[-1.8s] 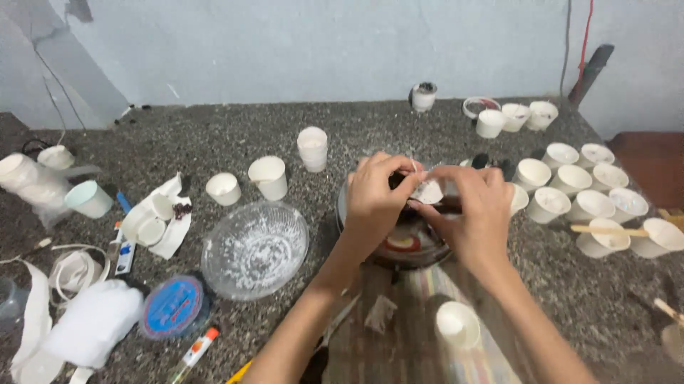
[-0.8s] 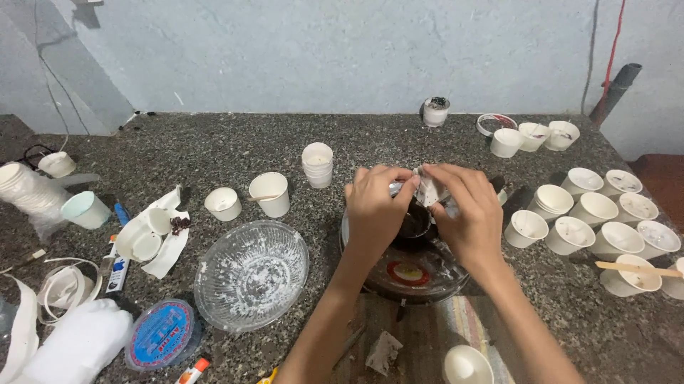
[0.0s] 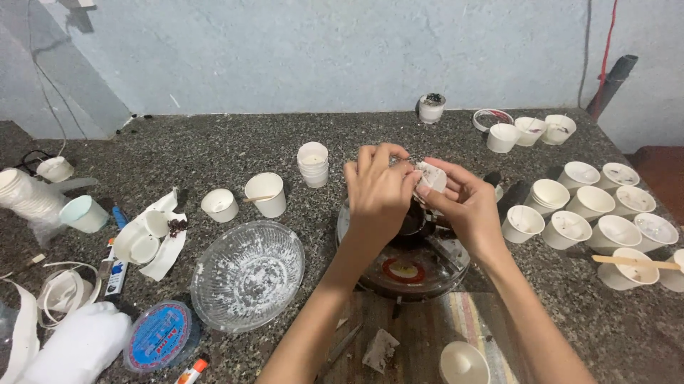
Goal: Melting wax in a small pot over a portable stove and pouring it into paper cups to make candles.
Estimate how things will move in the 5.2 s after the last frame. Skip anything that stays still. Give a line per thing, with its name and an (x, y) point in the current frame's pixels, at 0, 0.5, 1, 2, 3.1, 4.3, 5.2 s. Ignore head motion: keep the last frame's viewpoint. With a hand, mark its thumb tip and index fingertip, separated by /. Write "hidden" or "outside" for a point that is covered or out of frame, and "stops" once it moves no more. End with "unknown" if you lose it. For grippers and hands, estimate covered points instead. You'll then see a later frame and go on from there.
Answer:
small whitish packet: (431, 178) (439, 172) (439, 173) (501, 199) (483, 288) hidden hidden
short candle wick: (416, 166) (417, 166) (405, 168) (398, 184) (399, 186) (399, 192) (398, 206)
left hand: (419, 173)/(410, 176) (414, 167)/(411, 175) (401, 170)/(404, 172) (398, 189)/(401, 170) (394, 183)/(400, 189) (398, 194)/(404, 187) (385, 187)/(399, 198)
right hand: (418, 190)/(426, 161) (428, 190)/(434, 156) (431, 189)/(433, 156) (499, 214)/(500, 195) (496, 306)/(475, 283) (276, 282)/(274, 268) (494, 197)/(489, 202)

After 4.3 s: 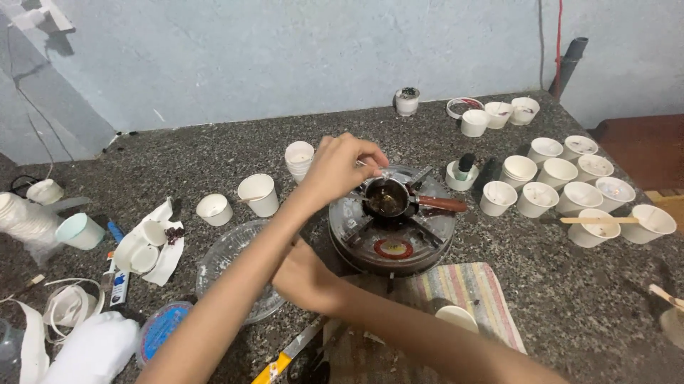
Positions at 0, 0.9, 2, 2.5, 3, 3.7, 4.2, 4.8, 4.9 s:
short candle wick: (383, 175) (383, 189) (388, 194) (388, 197) (389, 200) (387, 197) (391, 198) stops
left hand: (382, 177)/(387, 170) (370, 173)/(384, 182) (375, 175)/(378, 192) (372, 175)/(396, 161) (369, 175)/(390, 164) (366, 177)/(381, 178) (378, 179)/(395, 171) (368, 176)/(385, 182) (376, 182)/(387, 190)
right hand: (277, 274)/(273, 261) (466, 170)/(463, 175) (477, 163)/(468, 169) (475, 166)/(468, 172) (478, 166)/(470, 174) stops

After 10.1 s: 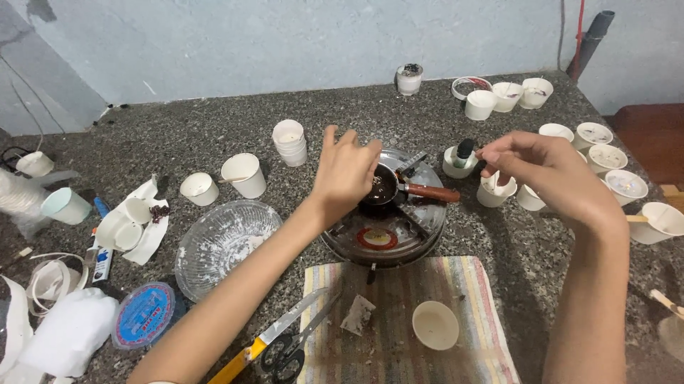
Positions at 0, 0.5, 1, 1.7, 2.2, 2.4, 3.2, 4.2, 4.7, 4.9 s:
small metal pot with wooden handle: (382, 185) (382, 185) (382, 185) (382, 185) (382, 185) (382, 185) (375, 187) (412, 178) (457, 223) (468, 243)
short candle wick: (377, 178) (379, 188) hidden hidden hidden (427, 324) stops
thin metal pin: hidden hidden hidden (339, 190) (339, 190) (339, 190) (336, 180) (377, 177) (416, 231) (420, 254)
left hand: (360, 162)/(374, 169) (363, 173)/(371, 180) (377, 212)/(390, 236) (421, 316)/(437, 318) (425, 325)/(445, 301) (420, 279)/(419, 273) (325, 169)/(319, 191) (369, 174)/(364, 175) (397, 244)/(387, 238) (402, 259)/(392, 253)
right hand: (486, 155)/(480, 164) (488, 154)/(482, 164) (603, 164)/(588, 170) (679, 319)/(651, 301) (649, 343)/(620, 328) (554, 280)/(540, 260) (419, 194)/(424, 189) (465, 203)/(465, 196) (513, 248)/(505, 234) (524, 272)/(516, 257)

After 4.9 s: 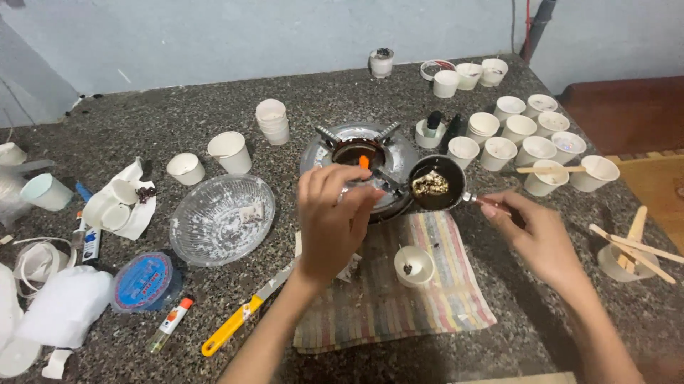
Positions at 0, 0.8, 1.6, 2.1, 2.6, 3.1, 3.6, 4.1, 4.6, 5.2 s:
small metal pot with wooden handle: (436, 182) (443, 229) (428, 234) (426, 235) (424, 235) (424, 235) stops
thin metal pin: (397, 192) (428, 222) (410, 232) (405, 241) (401, 241) (397, 251) (388, 262) (383, 261) (375, 261) (374, 262)
left hand: (381, 193)/(373, 192) (416, 214)/(394, 218) (398, 230)/(382, 228) (391, 242)/(381, 234) (388, 242)/(375, 237) (377, 248)/(370, 241) (368, 262)/(366, 259) (363, 262)/(363, 258) stops
right hand: (484, 210)/(478, 202) (492, 264)/(486, 249) (481, 266)/(480, 253) (480, 268)/(479, 251) (478, 268)/(477, 254) stops

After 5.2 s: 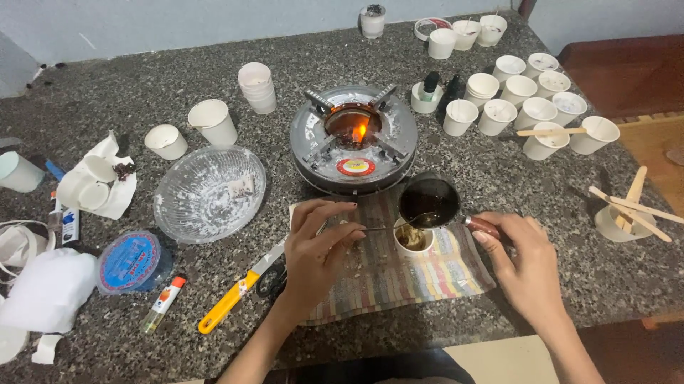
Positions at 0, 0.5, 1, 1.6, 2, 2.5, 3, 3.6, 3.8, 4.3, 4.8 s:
left hand: (362, 229)/(363, 227) (363, 231)/(363, 227) (363, 230)/(364, 228) (360, 230)/(362, 228) (361, 231)/(362, 229) (361, 232)/(362, 229) (362, 236)/(363, 231) (361, 237)/(362, 234) (362, 240)/(363, 235) (364, 248)/(365, 242) (366, 252)/(366, 247)

